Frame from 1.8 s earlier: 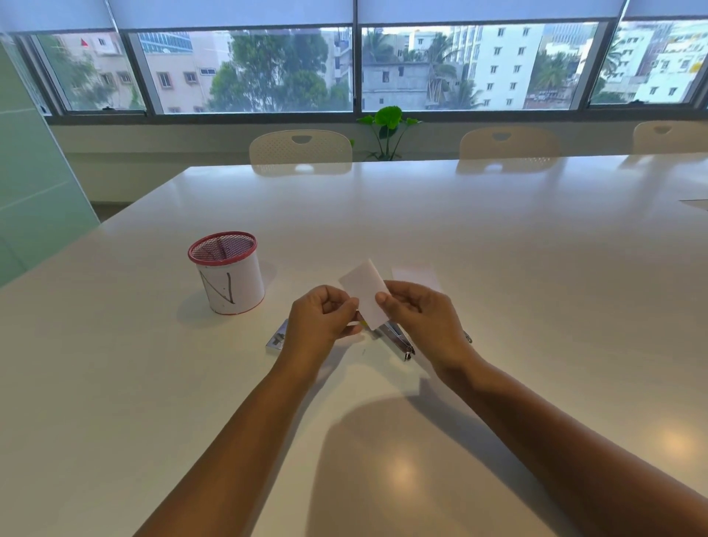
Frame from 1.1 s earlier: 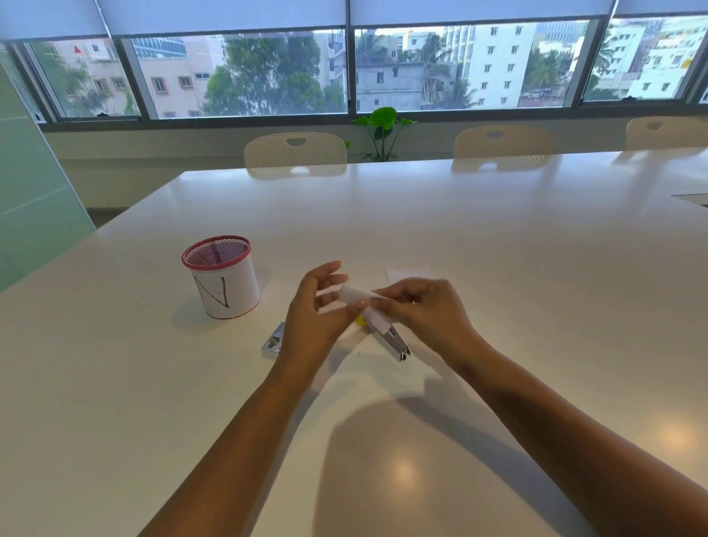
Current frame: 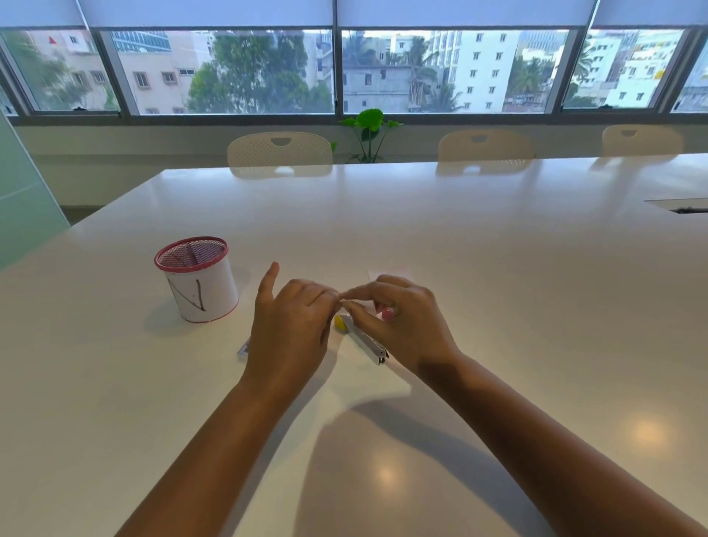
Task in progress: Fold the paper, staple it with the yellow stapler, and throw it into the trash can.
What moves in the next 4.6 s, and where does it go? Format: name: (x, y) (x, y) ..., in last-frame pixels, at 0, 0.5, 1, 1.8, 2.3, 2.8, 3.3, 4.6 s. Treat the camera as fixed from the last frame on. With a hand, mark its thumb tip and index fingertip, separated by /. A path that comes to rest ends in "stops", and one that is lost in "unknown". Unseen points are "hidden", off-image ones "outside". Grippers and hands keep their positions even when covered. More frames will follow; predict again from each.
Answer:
folded white paper: (356, 306) (364, 316) (348, 315) (347, 325) (347, 291) (307, 303) (298, 294) (316, 290)
yellow stapler: (365, 340) (365, 340) (365, 340) (365, 340) (365, 340) (356, 330) (331, 325) (335, 314)
left hand: (343, 317)/(338, 303) (346, 316)/(341, 314) (334, 300)/(333, 298) (328, 300)/(331, 315) (333, 294)/(343, 311) (276, 290)/(288, 285) (269, 285)/(280, 278) (318, 289)/(321, 293)
right hand: (344, 302)/(340, 292) (337, 311)/(344, 310) (352, 286)/(350, 292) (363, 291)/(363, 307) (376, 274)/(375, 301) (357, 340)/(368, 337) (330, 331)/(330, 332) (333, 316)/(334, 314)

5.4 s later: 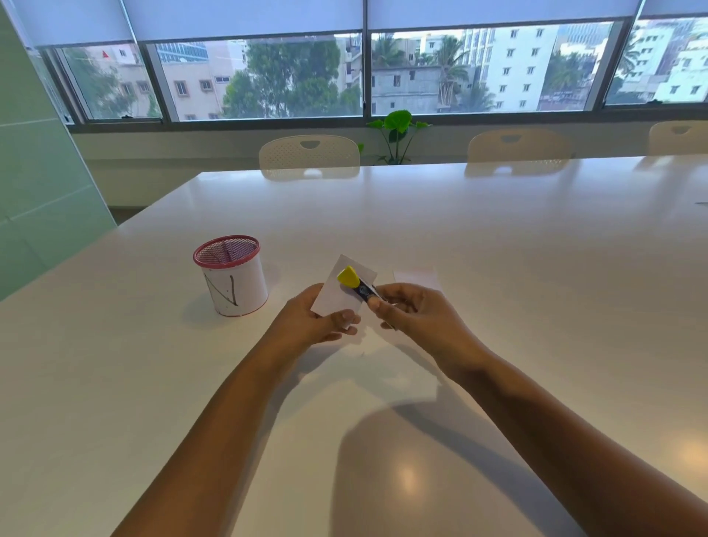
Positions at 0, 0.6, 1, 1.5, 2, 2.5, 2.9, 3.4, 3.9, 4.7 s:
folded white paper: (337, 292) (321, 277) (329, 279) (350, 290) (361, 305) (363, 299) (352, 312) (356, 314) stops
yellow stapler: (366, 292) (374, 319) (370, 329) (378, 345) stops
left hand: (355, 302)/(350, 284) (310, 294)/(318, 299) (316, 295)/(324, 299) (334, 300)/(353, 312) (351, 320)/(362, 334) (323, 284)/(360, 300) (356, 307)/(365, 295) (359, 308)/(373, 300) stops
right hand: (370, 297)/(365, 293) (369, 320)/(387, 323) (364, 331)/(386, 318) (382, 291)/(384, 267) (379, 283)/(375, 262) (386, 284)/(381, 292) (368, 301)/(364, 316) (367, 303)/(360, 318) (369, 308)/(366, 322) (365, 310)/(363, 319)

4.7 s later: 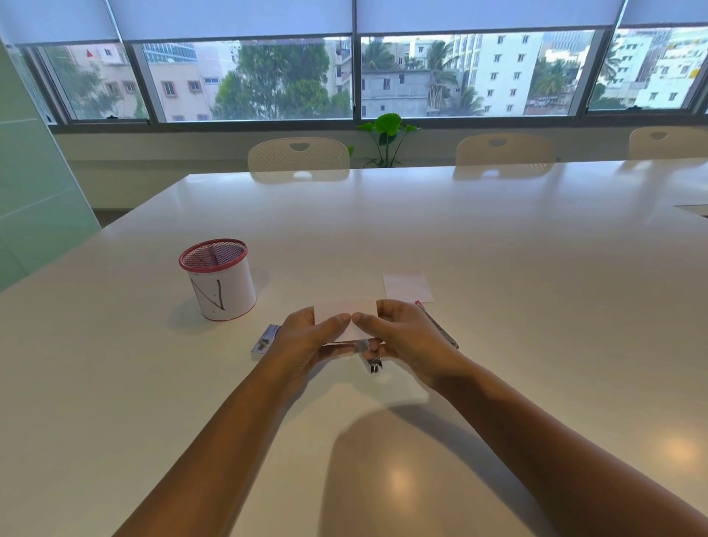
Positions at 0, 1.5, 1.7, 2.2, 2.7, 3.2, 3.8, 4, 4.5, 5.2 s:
folded white paper: (346, 317) (346, 321) (347, 321) (347, 321) (349, 324) (354, 285) (281, 217) (236, 220) (224, 260) (224, 260)
left hand: (349, 313)/(361, 306) (349, 315)/(355, 305) (349, 316)/(354, 304) (346, 311)/(347, 298) (324, 291)/(338, 303) (267, 284)/(274, 302) (267, 294)/(276, 309) (268, 293)/(276, 305) (273, 294)/(281, 306) (303, 295)/(303, 303)
right hand: (353, 313)/(351, 322) (354, 314)/(356, 325) (362, 317)/(362, 332) (360, 310)/(361, 327) (365, 297)/(363, 311) (371, 288)/(368, 277) (299, 212)/(291, 204) (251, 210)/(248, 195) (218, 217)/(226, 199) (400, 263)/(401, 256)

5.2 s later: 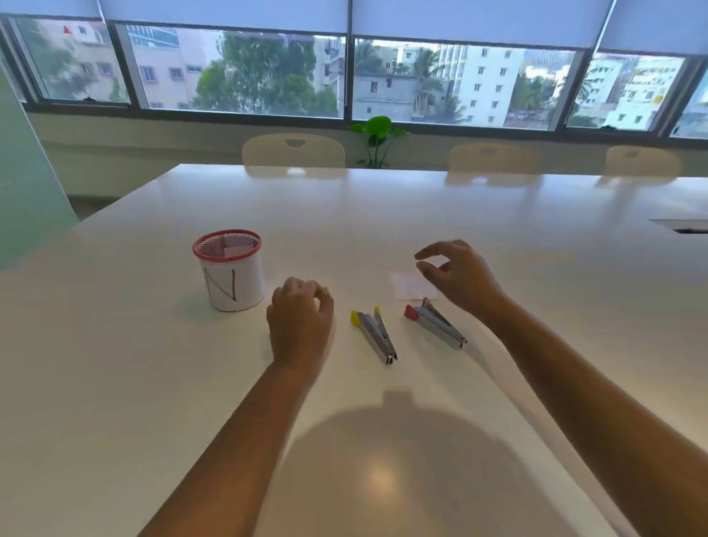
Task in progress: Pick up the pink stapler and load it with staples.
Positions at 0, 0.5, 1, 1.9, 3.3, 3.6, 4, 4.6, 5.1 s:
yellow stapler: (375, 334) (387, 340) (368, 331) (397, 311) stops
pink stapler: (437, 322) (439, 309) (456, 295) (429, 316) (455, 305) (443, 309) (419, 302) (427, 308) (418, 306)
left hand: (319, 288)/(317, 296) (418, 349)/(403, 320) (383, 349)/(376, 336) (404, 312)/(382, 322) (425, 339)/(402, 339) (416, 347)/(415, 346) (404, 322)/(400, 344) (414, 328)/(408, 344) (407, 324)/(401, 344)
right hand: (415, 260)/(414, 254) (412, 321)/(426, 296) (418, 288)/(425, 267) (399, 299)/(384, 292) (467, 269)/(448, 272) (454, 275)/(438, 276) (439, 271)/(443, 249) (432, 278)/(427, 275) (425, 278)/(425, 279)

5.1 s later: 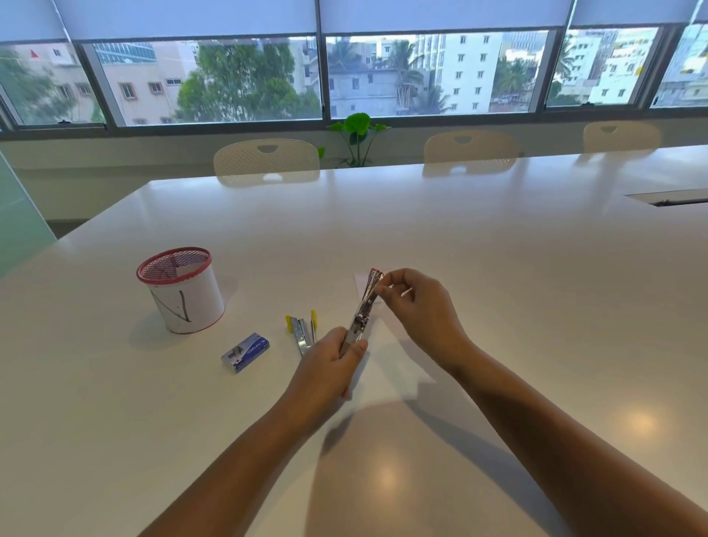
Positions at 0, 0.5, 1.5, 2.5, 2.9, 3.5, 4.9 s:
pink stapler: (361, 316) (354, 314) (373, 347) (364, 363) stops
blue staple box: (246, 352) (246, 352) (253, 342) (324, 310) (318, 296) (317, 293) (313, 298)
left hand: (362, 332)/(356, 354) (357, 327)/(356, 347) (277, 349)/(235, 321) (325, 313)/(315, 283) (310, 297)/(304, 292) (303, 292)/(302, 289) (296, 297)/(300, 293)
right hand: (377, 282)/(378, 283) (361, 297)/(362, 287) (373, 311)/(373, 309) (343, 316)/(337, 295) (375, 276)/(367, 259) (358, 299)/(356, 302) (383, 279)/(373, 279)

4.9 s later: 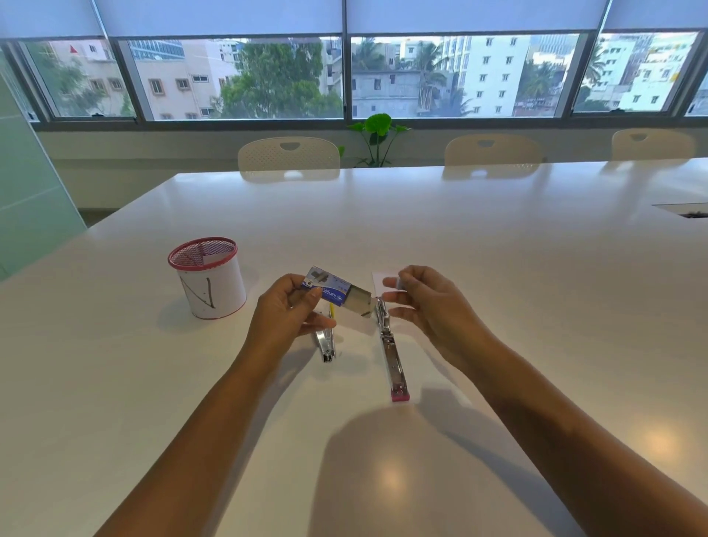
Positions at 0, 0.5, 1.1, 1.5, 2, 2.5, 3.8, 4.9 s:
pink stapler: (389, 348) (389, 348) (389, 348) (389, 348) (389, 348) (389, 348) (362, 348) (366, 350)
blue staple box: (335, 290) (340, 291) (344, 292) (306, 291) (268, 334) stops
strip of staples: (399, 282) hidden hidden hidden (412, 291) (393, 303) (381, 302) (380, 304)
left hand: (318, 288)/(322, 285) (324, 287)/(330, 284) (357, 303)/(340, 263) (321, 292)/(302, 269) (275, 347)/(269, 313) (327, 309)/(336, 285) (366, 322)/(389, 331) (370, 323)/(394, 334)
right hand: (403, 276)/(393, 275) (375, 299)/(359, 297) (364, 305)/(357, 312) (400, 291)/(402, 289) (415, 292)/(400, 280) (392, 300)/(389, 300) (378, 304)/(379, 299) (375, 305)/(378, 303)

